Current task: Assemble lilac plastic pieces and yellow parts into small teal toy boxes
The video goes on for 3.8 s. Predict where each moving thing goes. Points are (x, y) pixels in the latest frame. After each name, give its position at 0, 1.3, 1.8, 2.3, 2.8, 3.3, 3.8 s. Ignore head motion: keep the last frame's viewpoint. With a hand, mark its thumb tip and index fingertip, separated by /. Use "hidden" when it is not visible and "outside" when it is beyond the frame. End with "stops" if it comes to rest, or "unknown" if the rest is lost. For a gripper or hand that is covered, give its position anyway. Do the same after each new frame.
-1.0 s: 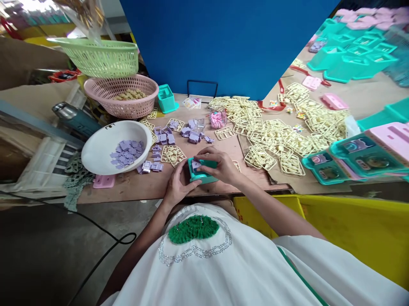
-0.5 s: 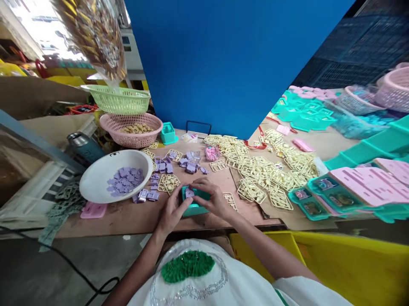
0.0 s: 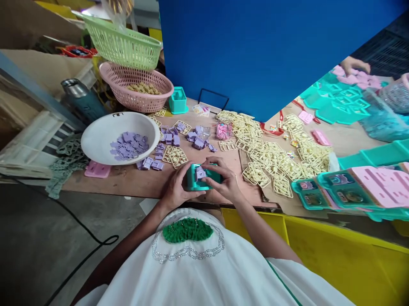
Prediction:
small pink button piece: hidden hidden hidden hidden hidden (233, 129) (223, 153)
right hand: (202, 179)/(198, 168) (237, 130)/(231, 128) (222, 132)/(222, 132) (221, 131)/(222, 133) (227, 123)/(227, 126) (234, 128)/(231, 129) (222, 156)/(221, 153)

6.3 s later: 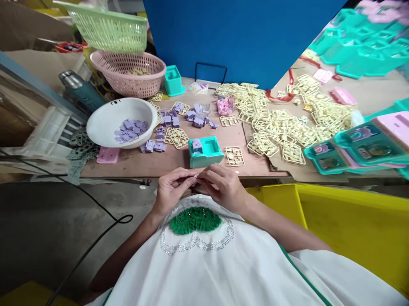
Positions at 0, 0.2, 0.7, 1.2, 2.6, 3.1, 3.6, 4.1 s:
small pink button piece: (197, 178) (200, 163) (200, 140) (198, 141) (198, 144) (201, 142) hidden hidden
left hand: (199, 178)/(198, 175) (197, 167)/(199, 156) (208, 157)/(195, 140) (209, 158)/(195, 143) (208, 157)/(190, 142) (207, 158)/(190, 138) (208, 157)/(193, 136) (208, 155)/(194, 138)
right hand: (199, 179)/(196, 183) (206, 166)/(204, 172) (200, 142)/(203, 144) (198, 142)/(202, 144) (198, 142)/(199, 148) (202, 141)/(203, 144) (202, 140)/(200, 141) (204, 135)/(203, 142)

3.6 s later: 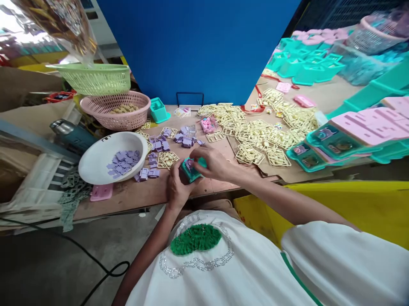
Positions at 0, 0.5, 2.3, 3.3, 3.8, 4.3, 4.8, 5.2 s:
lilac plastic piece: (190, 164) (189, 165) (192, 178) hidden (192, 176) (186, 166) stops
small pink button piece: hidden hidden hidden (205, 149) (205, 149) (205, 153) (179, 156) (179, 153)
right hand: (193, 162)/(191, 163) (194, 157)/(193, 163) (195, 180)/(191, 164) (196, 180)/(201, 153) (192, 178)/(202, 162) (209, 154)/(207, 155) (183, 160)/(179, 160) (180, 155)/(180, 160)

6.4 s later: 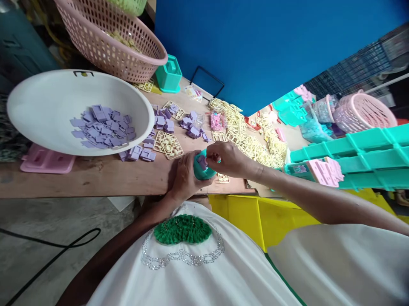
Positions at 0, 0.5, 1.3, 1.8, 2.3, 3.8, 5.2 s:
teal toy box: (204, 166) (205, 166) (207, 165) (207, 164) (205, 165) (205, 166) (224, 169)
lilac plastic piece: (203, 162) (203, 162) (205, 162) (205, 162) (203, 162) (204, 163) (220, 170)
small pink button piece: (205, 158) (205, 159) (207, 159) (206, 159) (204, 159) hidden (222, 184)
left hand: (211, 174)/(201, 152) (211, 175)/(200, 155) (212, 176)/(200, 156) (213, 177)/(201, 156) (209, 175)/(201, 158) (211, 176)/(201, 158) (226, 188)/(213, 177)
right hand: (211, 159)/(211, 163) (209, 158)/(211, 163) (210, 158)/(214, 163) (208, 159)/(214, 163) (210, 160)/(215, 163) (208, 160)/(208, 166) (224, 192)/(217, 192)

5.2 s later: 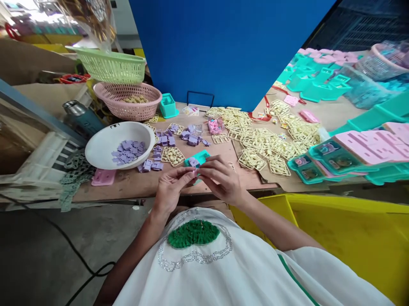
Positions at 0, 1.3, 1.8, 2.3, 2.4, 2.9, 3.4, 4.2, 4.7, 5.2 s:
teal toy box: (197, 161) (197, 167) (198, 168) (196, 165) (197, 165) (195, 167) (196, 166) (200, 164) (205, 168) (205, 166)
small pink button piece: (196, 172) hidden hidden (194, 161) (196, 161) hidden hidden hidden hidden hidden
left hand: (196, 173)/(195, 169) (206, 173)/(195, 162) (207, 172)/(195, 160) (206, 173)/(191, 160) (206, 173)/(191, 160) (204, 171)/(191, 159) (204, 171)/(191, 160) (198, 174)/(190, 154) stops
right hand: (200, 179)/(193, 178) (198, 160)/(201, 165) (199, 161)/(202, 166) (197, 159)/(200, 163) (198, 159)/(201, 162) (196, 158)/(197, 162) (196, 157)/(196, 160) (199, 159)/(197, 155) (199, 164)/(196, 156) (195, 168)/(196, 158)

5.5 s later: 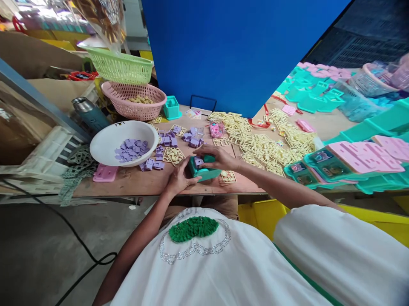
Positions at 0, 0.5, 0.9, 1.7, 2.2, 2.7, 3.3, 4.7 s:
left hand: (200, 178)/(193, 157) (199, 180)/(191, 157) (198, 179)/(190, 156) (202, 177)/(188, 159) (198, 168)/(189, 162) (196, 169)/(195, 165) (204, 178)/(189, 157) (200, 175)/(185, 158)
right hand: (198, 168)/(194, 158) (200, 165)/(193, 163) (202, 166)/(195, 155) (206, 161)/(204, 158) (201, 168)/(198, 166) (197, 167)/(195, 168) (197, 165)/(189, 160) (199, 156)/(201, 158)

